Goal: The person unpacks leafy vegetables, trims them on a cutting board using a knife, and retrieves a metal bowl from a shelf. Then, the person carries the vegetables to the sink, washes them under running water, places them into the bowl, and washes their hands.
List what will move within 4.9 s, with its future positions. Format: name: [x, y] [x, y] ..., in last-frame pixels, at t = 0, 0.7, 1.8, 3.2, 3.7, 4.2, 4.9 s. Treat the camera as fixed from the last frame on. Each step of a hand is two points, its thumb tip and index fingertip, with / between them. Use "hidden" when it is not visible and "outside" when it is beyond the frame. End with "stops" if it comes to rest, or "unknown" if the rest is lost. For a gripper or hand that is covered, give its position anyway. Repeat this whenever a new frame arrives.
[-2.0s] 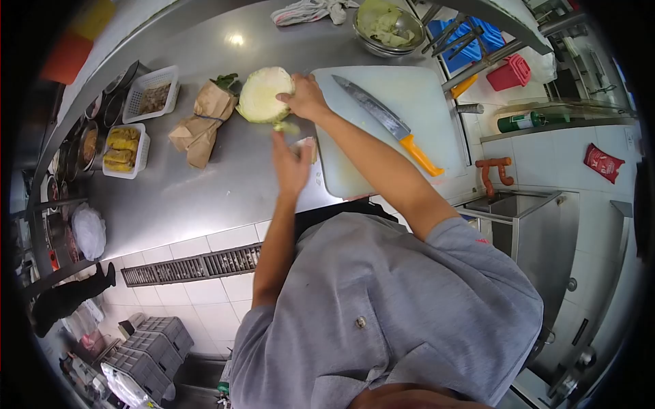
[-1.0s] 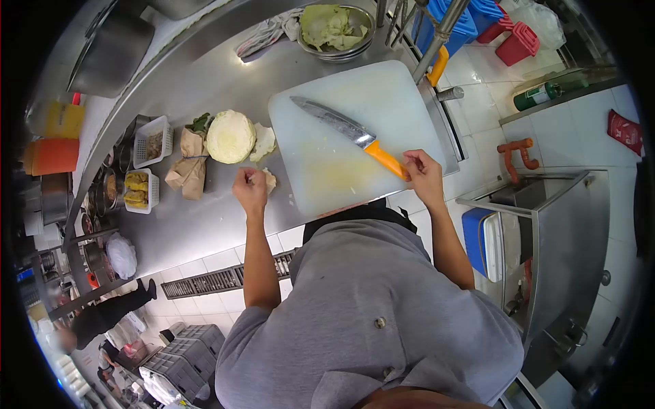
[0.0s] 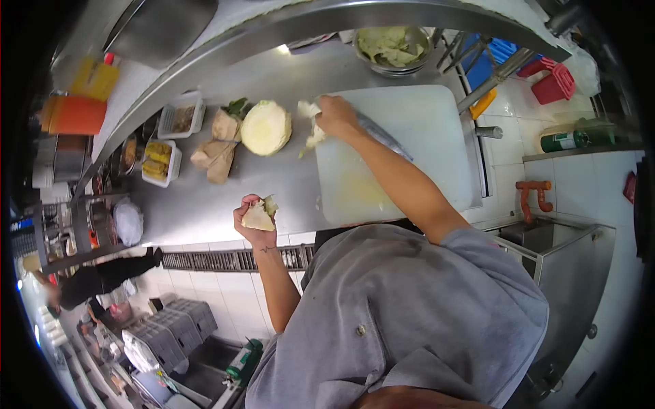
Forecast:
cabbage wedge: [259, 215] [410, 48] stops
brown paper wrapper: [218, 147] [218, 147] [271, 185] [342, 157] [310, 121] [262, 128] [284, 147]
blue rubber band: [224, 141] [224, 141] [279, 171] [364, 110] hidden hidden [287, 59]
bunch of bok choy: [235, 107] [235, 107] [275, 126] [375, 137] [336, 161] [352, 147] [365, 144]
left hand: [240, 206]/[250, 199] [339, 54]/[338, 48] [262, 207]/[260, 185] [329, 177]/[335, 159] [276, 116]/[282, 120] [202, 113]/[219, 100] [299, 169]/[284, 144]
right hand: [318, 116]/[323, 111] [454, 140]/[451, 142] [339, 186]/[339, 177] [362, 86]/[357, 82] [346, 103]/[323, 73] [399, 158]/[366, 143] [302, 156]/[295, 137]

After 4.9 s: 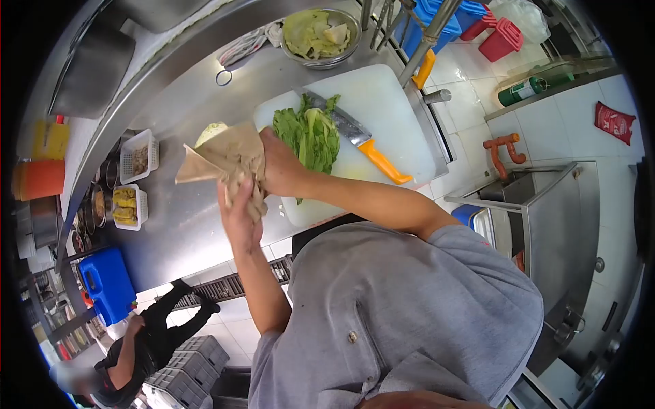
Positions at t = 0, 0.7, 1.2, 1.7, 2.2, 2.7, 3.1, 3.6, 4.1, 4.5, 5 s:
knife with orange handle: [356, 135] [356, 135] [356, 135] [360, 135] [371, 146] [392, 166] [406, 183] [403, 186] [395, 178] [396, 177] [433, 174]
brown paper wrapper: [229, 164] [322, 44] [312, 45] [312, 45] hidden hidden hidden hidden hidden hidden hidden
bunch of bok choy: [308, 137] [308, 137] [308, 137] [297, 137] [245, 173] [253, 184] stops
small bok choy head: hidden hidden hidden hidden [300, 166] [287, 153] [370, 163] [367, 164] [333, 165] [284, 123] [281, 122]
small bok choy leaf: hidden hidden hidden [326, 125] [326, 125] [326, 125] [326, 125] [326, 125] [326, 125] [326, 125] [372, 130]
left hand: [245, 181]/[228, 161] [326, 23]/[312, 29] [317, 28]/[307, 24] [311, 167]/[278, 128] [246, 204]/[225, 168] [285, 143]/[292, 137] [375, 168]/[372, 156] [368, 170]/[365, 164] [341, 167]/[339, 156] [286, 130]/[296, 116] [387, 163]/[384, 143]
right hand: [249, 168]/[238, 151] [430, 169]/[432, 155] [399, 162]/[401, 146] [380, 165]/[378, 136] [390, 174]/[389, 149] [405, 190]/[409, 181] [421, 210]/[423, 201] [421, 216]/[425, 208] [406, 203]/[411, 193] [407, 197]/[410, 189] [435, 197]/[438, 196]

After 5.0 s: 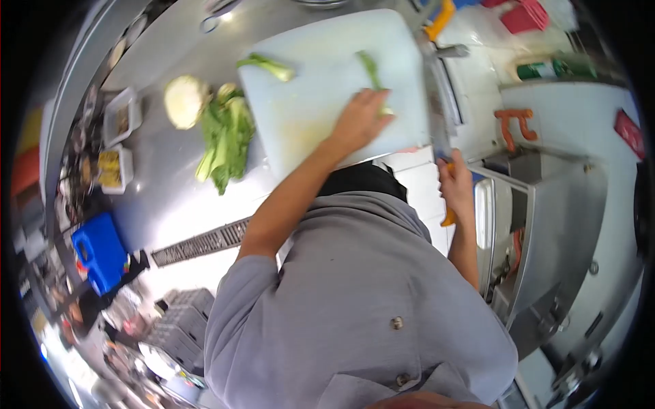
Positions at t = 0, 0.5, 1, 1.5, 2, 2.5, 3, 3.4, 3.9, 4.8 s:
knife with orange handle: [440, 135] [409, 142] [411, 149] [399, 151] [401, 151] [400, 151] [417, 142] [373, 166] [401, 145] [401, 143]
slender bok choy head: hidden hidden [352, 117] [357, 117] [360, 116] [363, 118] [345, 111] [265, 102] [271, 46] [281, 49]
thin bok choy leaf: hidden hidden [319, 98] [322, 90] [321, 90] [320, 90] [353, 122] [353, 122] [368, 77] [370, 83]
left hand: [388, 116]/[386, 93] [243, 113]/[235, 108] [356, 125]/[354, 108] [360, 121]/[357, 109] [359, 119]/[356, 110] [358, 118]/[357, 111] [354, 98]/[357, 94] [259, 72]/[265, 62] [283, 61]/[297, 45] [329, 109]/[332, 92]
right hand: [439, 162]/[443, 161] [415, 163]/[420, 159] [418, 173]/[426, 168] [412, 189]/[419, 180] [418, 189]/[423, 182] [415, 189]/[420, 177] [420, 167]/[428, 160] [393, 190]/[396, 184] [414, 168]/[413, 158] [412, 168]/[417, 160]

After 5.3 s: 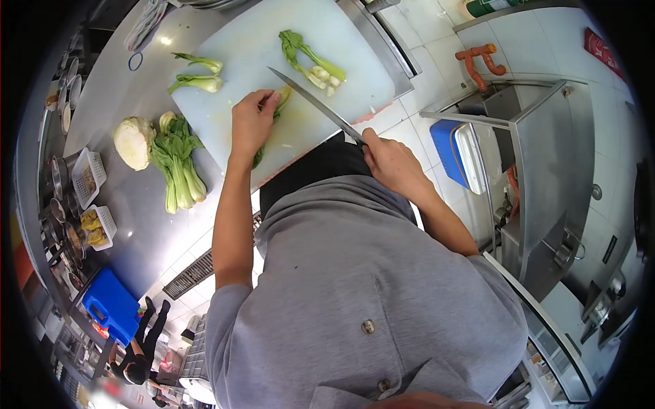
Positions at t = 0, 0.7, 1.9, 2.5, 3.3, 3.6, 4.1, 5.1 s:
knife with orange handle: [340, 123] [336, 123] [343, 117] [346, 116] [343, 116] [333, 124] [325, 125] [334, 120]
leafy bok choy head: [274, 108] [280, 106] [202, 61] stops
large bok choy head: [181, 181] [181, 181] [181, 181] [183, 185] [262, 113] [261, 111] [264, 112] [242, 103]
left hand: [278, 94]/[272, 92] [276, 95]/[273, 92] [150, 146]/[146, 137] [191, 204]/[172, 199] [278, 114]/[260, 95] [276, 106]/[261, 96] [282, 106]/[263, 88] [262, 119]/[243, 72]
right hand: [369, 154]/[371, 143] [366, 156]/[368, 144] [366, 142]/[366, 130] [365, 133]/[370, 128] [367, 144]/[367, 129] [361, 158]/[365, 148] [358, 164]/[361, 151] [354, 143]/[356, 133]

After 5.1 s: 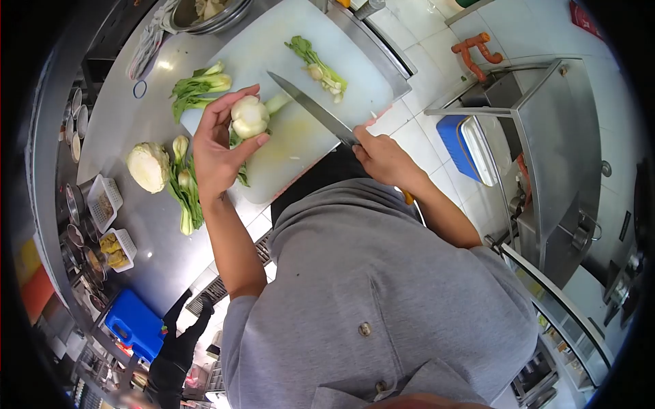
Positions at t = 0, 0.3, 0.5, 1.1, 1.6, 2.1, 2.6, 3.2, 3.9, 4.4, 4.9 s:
knife with orange handle: [338, 129] [348, 122] [348, 113] [342, 115] [361, 156] [362, 154] [315, 137] [323, 137] [406, 149] [402, 132] [394, 130]
large bok choy head: [248, 123] [167, 180] [124, 242] [262, 130] [262, 134] [261, 134] [261, 140] [185, 230] [282, 132] [287, 130] [201, 107]
long bok choy leaf: [276, 103] [276, 103] [269, 113] [299, 65] stops
left hand: [268, 136]/[245, 94] [170, 219]/[111, 180] [136, 287]/[83, 275] [294, 155]/[307, 132] [301, 151]/[290, 137] [301, 151]/[288, 137] [295, 167]/[285, 149] [189, 255]/[161, 231] [275, 145]/[278, 112] [279, 141]/[279, 111] [193, 116]/[195, 82]
right hand: [359, 149]/[360, 140] [369, 144]/[370, 133] [369, 142]/[372, 131] [363, 136]/[368, 130] [399, 175]/[401, 166] [401, 171]/[398, 161] [338, 143]/[340, 136] [349, 141]/[353, 135] [432, 165]/[441, 162] [428, 147]/[439, 144] [421, 147]/[431, 145]

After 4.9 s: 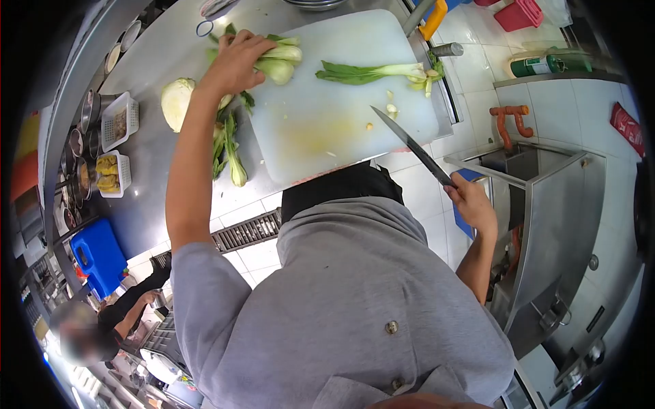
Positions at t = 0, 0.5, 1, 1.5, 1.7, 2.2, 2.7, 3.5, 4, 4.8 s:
knife with orange handle: [430, 164] [426, 166] [423, 150] [420, 154] [401, 153] [396, 157] [383, 144] [392, 148] [419, 143] [424, 140]
medium bok choy head: [234, 162] [233, 154] [215, 124] [324, 123] [334, 120] [339, 114] [339, 114] [244, 82] [263, 82] [254, 81]
narrow bok choy leaf: hidden hidden hidden hidden hidden hidden hidden [335, 108] [372, 90] [372, 90]
left hand: [256, 74]/[273, 43] [243, 165]/[225, 156] [219, 156]/[207, 151] [334, 125]/[320, 103] [340, 121]/[335, 108] [342, 119]/[338, 108] [344, 125]/[339, 110] [248, 93]/[251, 62] [263, 98]/[257, 73] [323, 110]/[313, 89]
right hand: [447, 187]/[457, 188] [441, 190]/[451, 192] [441, 173]/[450, 173] [435, 178]/[444, 178] [419, 178]/[425, 177] [420, 185]/[424, 181] [406, 170]/[409, 164] [406, 172]/[410, 170] [426, 165]/[433, 167] [429, 165]/[435, 172]

